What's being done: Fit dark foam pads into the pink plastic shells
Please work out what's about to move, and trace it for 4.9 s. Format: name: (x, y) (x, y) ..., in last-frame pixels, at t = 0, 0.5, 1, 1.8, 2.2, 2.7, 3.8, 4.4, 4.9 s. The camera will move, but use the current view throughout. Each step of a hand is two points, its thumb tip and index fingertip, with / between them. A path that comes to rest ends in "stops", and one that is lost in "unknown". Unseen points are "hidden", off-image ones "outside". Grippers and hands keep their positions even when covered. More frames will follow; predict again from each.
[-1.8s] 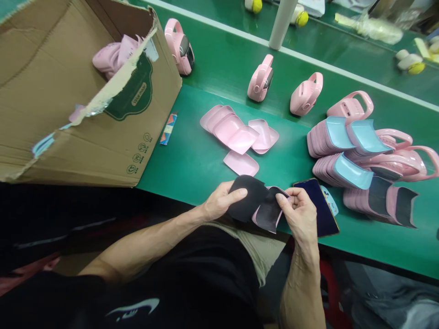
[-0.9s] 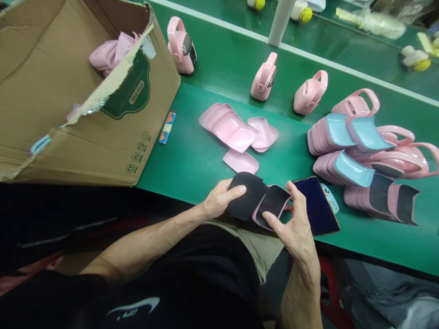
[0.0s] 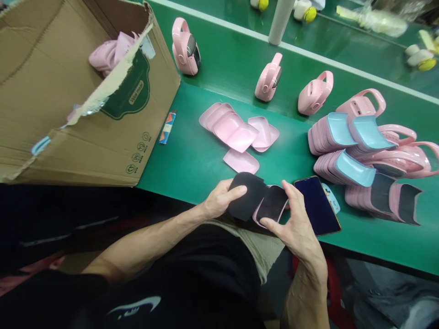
right hand: (262, 216)/(283, 181) (262, 216)/(281, 180) (261, 216)/(280, 179) (264, 208)/(283, 178) (272, 199)/(283, 179) (285, 193)/(279, 187) (278, 198)/(283, 185) (282, 196)/(280, 188) (277, 198)/(281, 186)

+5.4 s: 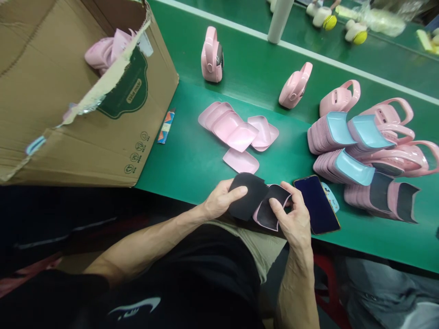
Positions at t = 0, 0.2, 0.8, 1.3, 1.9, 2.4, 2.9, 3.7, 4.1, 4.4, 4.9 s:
dark foam pad: (272, 207) (271, 207) (262, 205) (262, 205) (262, 205) (262, 205) hidden hidden hidden hidden hidden
pink plastic shell: (241, 162) (241, 162) (241, 162) (243, 164) (301, 197) (273, 210) (269, 209) (274, 208) stops
dark foam pad: hidden hidden hidden hidden hidden hidden hidden hidden (274, 199) (273, 210) (275, 208)
left hand: (247, 189)/(254, 185) (247, 188)/(254, 185) (248, 189)/(257, 185) (248, 190)/(253, 191) (241, 182)/(249, 183) (244, 185)/(251, 187) (245, 186)/(250, 188) (247, 186)/(253, 180) (260, 195)/(260, 183) (248, 183)/(250, 181) (250, 182)/(255, 178)
right hand: (272, 199)/(280, 184) (277, 198)/(283, 184) (270, 172)/(262, 171) (258, 164)/(261, 174) (311, 172)/(312, 168) (278, 186)/(276, 186) (280, 186)/(276, 186) (285, 203)/(289, 208) (270, 205)/(273, 216) (283, 203)/(289, 215) (282, 198)/(287, 207)

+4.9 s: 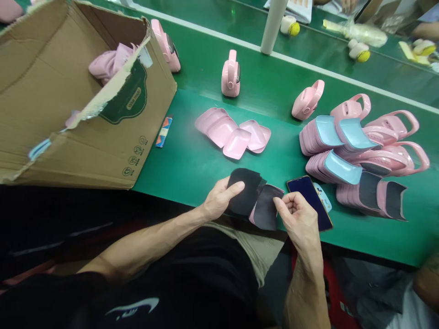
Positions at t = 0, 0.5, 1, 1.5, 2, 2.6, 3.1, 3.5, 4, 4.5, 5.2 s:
dark foam pad: (268, 207) (267, 207) (268, 206) (266, 206) (266, 206) (266, 206) (266, 206) (265, 206) (256, 205) stops
pink plastic shell: (256, 135) (256, 135) (256, 135) (256, 135) (256, 135) (256, 135) (256, 135) (256, 135) (257, 135) (283, 137) (271, 216)
right hand: (275, 198)/(280, 207) (265, 207)/(283, 189) (261, 207)/(280, 185) (259, 200)/(278, 182) (268, 206)/(274, 193) (262, 199)/(277, 185) (264, 201)/(278, 186) (274, 204)/(282, 193) (263, 142)/(267, 143) (291, 137)/(293, 142) (273, 190)/(261, 192)

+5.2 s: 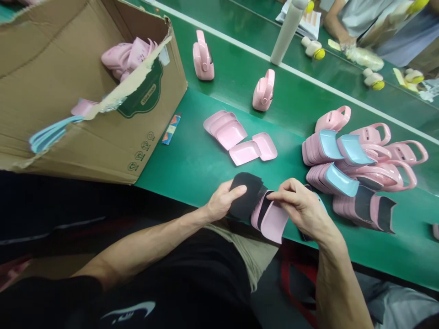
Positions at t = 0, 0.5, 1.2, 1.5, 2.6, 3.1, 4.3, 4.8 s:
pink plastic shell: (274, 221) (272, 214) stops
dark foam pad: hidden hidden (268, 204) (273, 212) stops
left hand: (246, 186)/(252, 184) (246, 186)/(251, 186) (258, 194)/(257, 187) (254, 189)/(255, 185) (256, 187)/(261, 183) (256, 187)/(261, 183) (257, 186)/(260, 182) (257, 187)/(261, 186)
right hand: (277, 195)/(265, 197) (281, 210)/(286, 224) (273, 208)/(275, 216) (282, 207)/(288, 222) (282, 198)/(282, 197) (277, 196)/(279, 197) (261, 214)/(290, 187) unknown

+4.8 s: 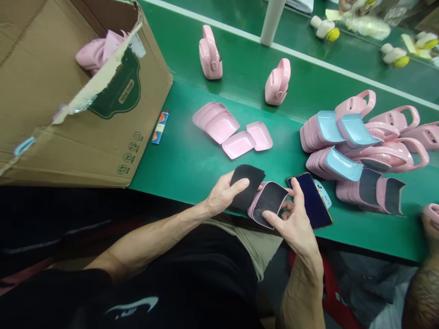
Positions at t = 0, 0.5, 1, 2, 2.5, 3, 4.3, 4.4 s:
pink plastic shell: (259, 136) (259, 136) (259, 136) (259, 136) (257, 134) (305, 146) (269, 205) (269, 205)

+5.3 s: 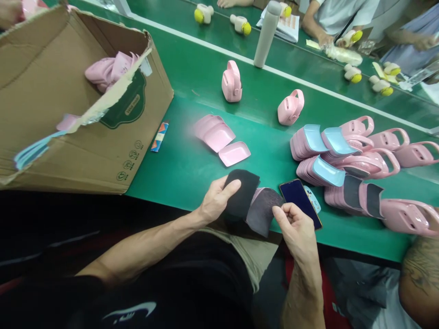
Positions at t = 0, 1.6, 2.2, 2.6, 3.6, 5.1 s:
pink plastic shell: (234, 154) (234, 154) (234, 154) (234, 154) (235, 155) (265, 214)
left hand: (242, 181)/(246, 183) (242, 185)/(248, 185) (242, 185)/(248, 185) (243, 185)/(249, 185) (232, 182)/(241, 186) (250, 192)/(250, 184)
right hand: (273, 206)/(278, 219) (257, 213)/(280, 187) (256, 210)/(284, 184) (260, 208)/(283, 184) (248, 151)/(249, 156) (264, 204)/(268, 211)

